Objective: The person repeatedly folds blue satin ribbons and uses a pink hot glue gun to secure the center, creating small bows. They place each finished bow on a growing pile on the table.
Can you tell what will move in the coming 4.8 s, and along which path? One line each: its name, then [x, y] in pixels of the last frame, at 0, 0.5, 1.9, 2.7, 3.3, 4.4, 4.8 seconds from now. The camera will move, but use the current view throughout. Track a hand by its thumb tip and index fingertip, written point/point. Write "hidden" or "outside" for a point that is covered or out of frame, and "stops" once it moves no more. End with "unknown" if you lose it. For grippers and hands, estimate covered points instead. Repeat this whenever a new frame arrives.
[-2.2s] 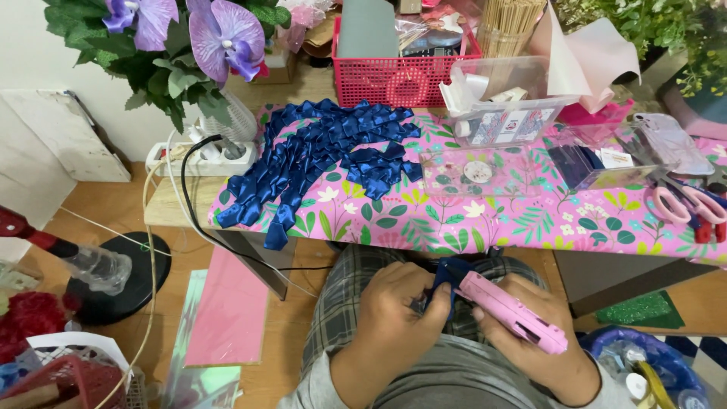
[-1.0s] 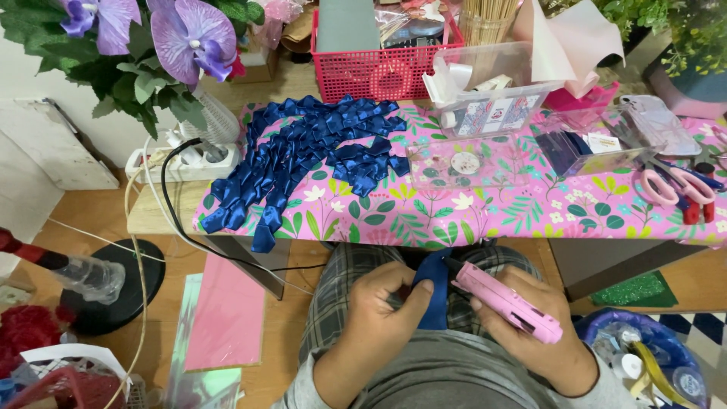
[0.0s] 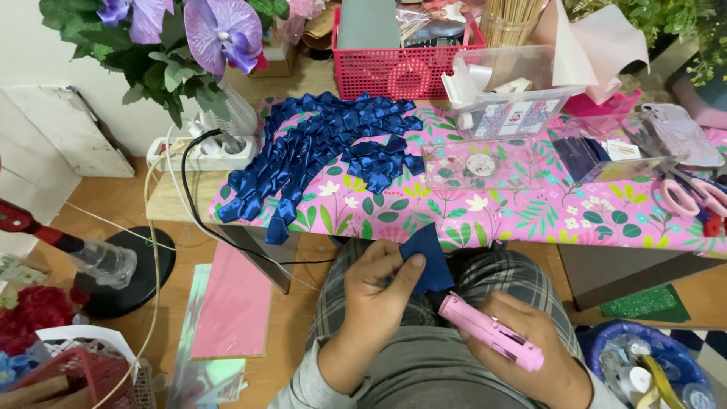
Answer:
pink hot glue gun: [486, 329] [481, 327] [497, 313] [537, 234] [514, 155] [518, 169] [518, 169]
blue satin ribbon piece: [427, 260] [429, 262] [424, 268] [413, 259] [428, 267] [456, 297] [454, 304]
left hand: [419, 258]/[397, 289] [422, 262]/[402, 291] [419, 260]/[400, 292] [406, 256]/[398, 282] [420, 258]/[397, 285] [449, 291]/[455, 276] [452, 296]/[459, 278]
right hand: [466, 329]/[476, 334] [464, 325]/[475, 334] [476, 319]/[494, 326] [518, 259]/[518, 242] [509, 174]/[520, 170] [474, 287]/[475, 278] [469, 292]/[465, 279]

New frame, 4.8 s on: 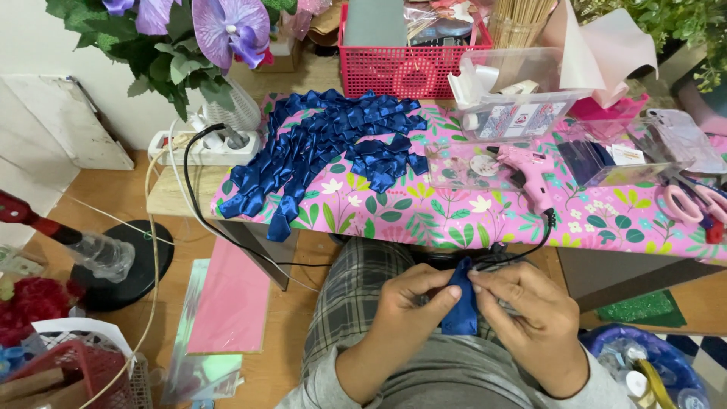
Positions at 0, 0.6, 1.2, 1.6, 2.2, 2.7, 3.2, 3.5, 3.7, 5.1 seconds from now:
left hand: [458, 291]/[465, 273] [456, 289]/[463, 273] [465, 300]/[469, 292] [462, 299]/[467, 292] [468, 302]/[468, 293] [477, 309]/[477, 295] [463, 297]/[457, 298] [451, 278]/[448, 281] [448, 278]/[445, 278] [452, 279]/[458, 278]
right hand: [477, 287]/[473, 274] [478, 292]/[464, 271] [482, 286]/[479, 272] [489, 292]/[475, 281] [513, 285]/[496, 267] [486, 289]/[482, 291] [560, 254]/[494, 241] [477, 303]/[456, 284] [483, 313]/[457, 293] [464, 298]/[476, 314]

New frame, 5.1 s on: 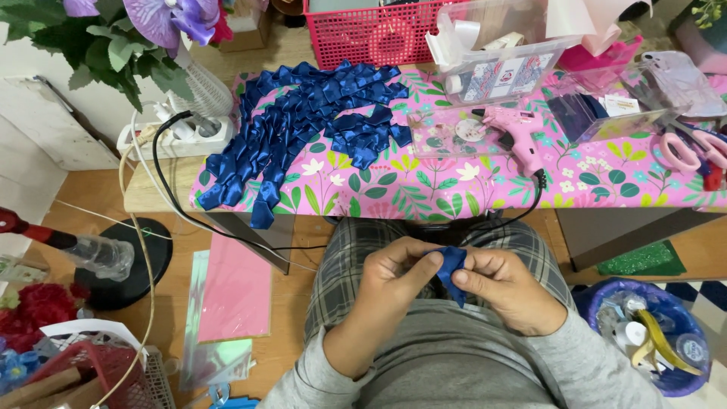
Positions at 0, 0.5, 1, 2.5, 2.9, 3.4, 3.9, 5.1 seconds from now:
blue satin ribbon piece: [451, 270] [439, 258] [440, 254] [450, 251] [450, 249] [455, 253] [462, 254] [337, 152]
left hand: [438, 256]/[445, 254] [418, 242]/[424, 242] [412, 240]/[417, 239] [436, 257]/[436, 256] [434, 256]/[432, 257] [440, 259]/[439, 262] [443, 257]/[445, 256] [340, 172]/[347, 152]
right hand: [453, 274]/[466, 288] [476, 255]/[450, 269] [462, 280]/[443, 277] [460, 259]/[461, 272] [462, 258]/[472, 272] [467, 256]/[474, 269] [477, 247]/[487, 268] [593, 181]/[591, 169]

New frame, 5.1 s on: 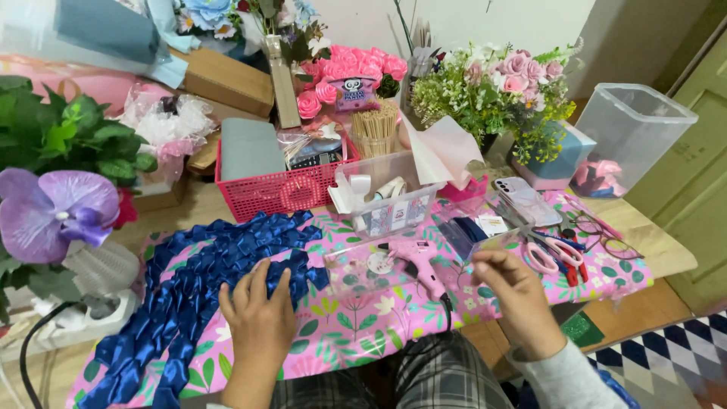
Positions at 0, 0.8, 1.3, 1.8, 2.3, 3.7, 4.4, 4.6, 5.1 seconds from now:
pink hot glue gun: [416, 258] [416, 258] [416, 258] [416, 258] [414, 239] [417, 379] [427, 368] [435, 363] [454, 352]
blue satin ribbon piece: hidden [467, 230] [423, 288] [388, 347] [374, 338] [389, 361] [389, 359] stops
left hand: [283, 294]/[288, 274] [287, 309]/[252, 281] [347, 342]/[338, 304] [370, 341]/[372, 331] [362, 331]/[356, 348] [379, 354]/[374, 374] stops
right hand: [479, 268]/[475, 259] [476, 230]/[472, 213] [433, 282]/[427, 253] [390, 330]/[383, 312] [413, 256]/[437, 260] [420, 391]/[418, 377] [416, 378]/[417, 366] [416, 377]/[427, 373] [420, 373]/[434, 377]

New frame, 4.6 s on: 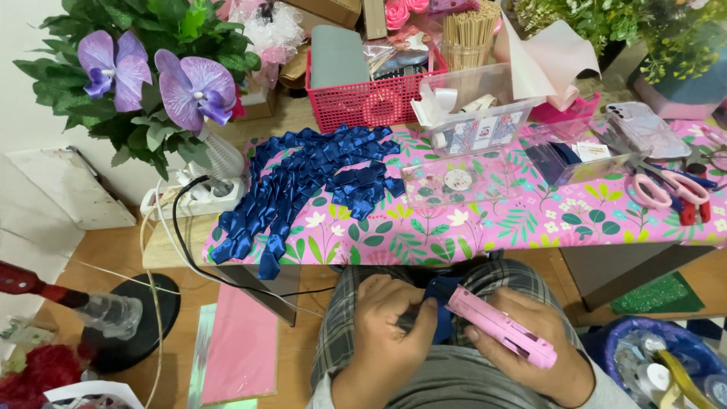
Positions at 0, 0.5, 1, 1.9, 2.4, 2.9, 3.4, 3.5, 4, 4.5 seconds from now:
pink hot glue gun: [496, 324] [500, 318] [516, 315] [497, 308] [489, 328] [455, 337] [461, 327] [469, 323] stops
blue satin ribbon piece: [440, 306] [444, 303] [428, 304] [427, 306] [407, 279] [406, 280] [398, 280] stops
left hand: [430, 298]/[424, 315] [433, 296]/[423, 312] [419, 291]/[405, 313] [419, 293]/[409, 311] [394, 272]/[372, 301] [392, 272]/[380, 303] [385, 269]/[370, 301] [382, 268]/[371, 298] [387, 270]/[375, 298] [384, 273]/[377, 298]
right hand: [467, 328]/[481, 327] [472, 325]/[488, 332] [480, 319]/[475, 309] [472, 315]/[467, 293] [464, 332]/[484, 340] [443, 342]/[460, 350] [449, 336]/[471, 344] [455, 332]/[478, 339] stops

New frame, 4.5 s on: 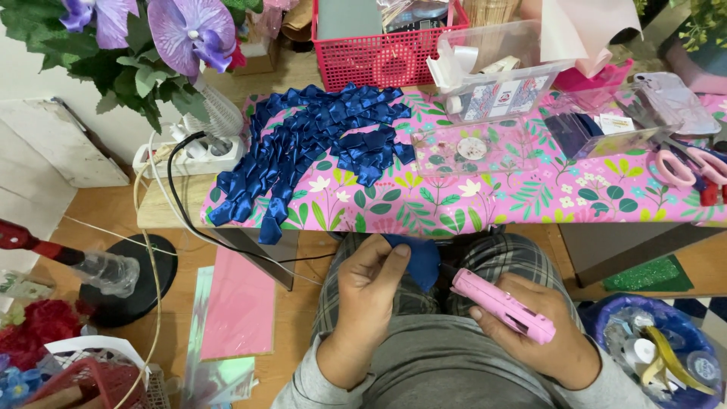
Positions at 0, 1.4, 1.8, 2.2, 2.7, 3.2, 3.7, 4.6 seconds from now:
pink hot glue gun: [500, 304] [514, 186] [495, 141] [501, 160] stops
blue satin ribbon piece: [419, 260] [409, 256] [415, 258] [452, 280] [467, 298] [459, 303] [455, 304] [461, 313]
left hand: [404, 249]/[396, 274] [395, 247]/[388, 273] [404, 249]/[391, 274] [442, 270]/[427, 291] [457, 295]/[465, 288] [453, 295]/[457, 279] [457, 298]/[460, 283] [463, 308]/[465, 300]
right hand: [474, 310]/[499, 320] [507, 207]/[524, 188] [499, 145]/[520, 145] [492, 256]/[478, 230] [487, 281]/[490, 264] [477, 292]/[464, 279] [477, 298]/[460, 279] [487, 294]/[471, 287]

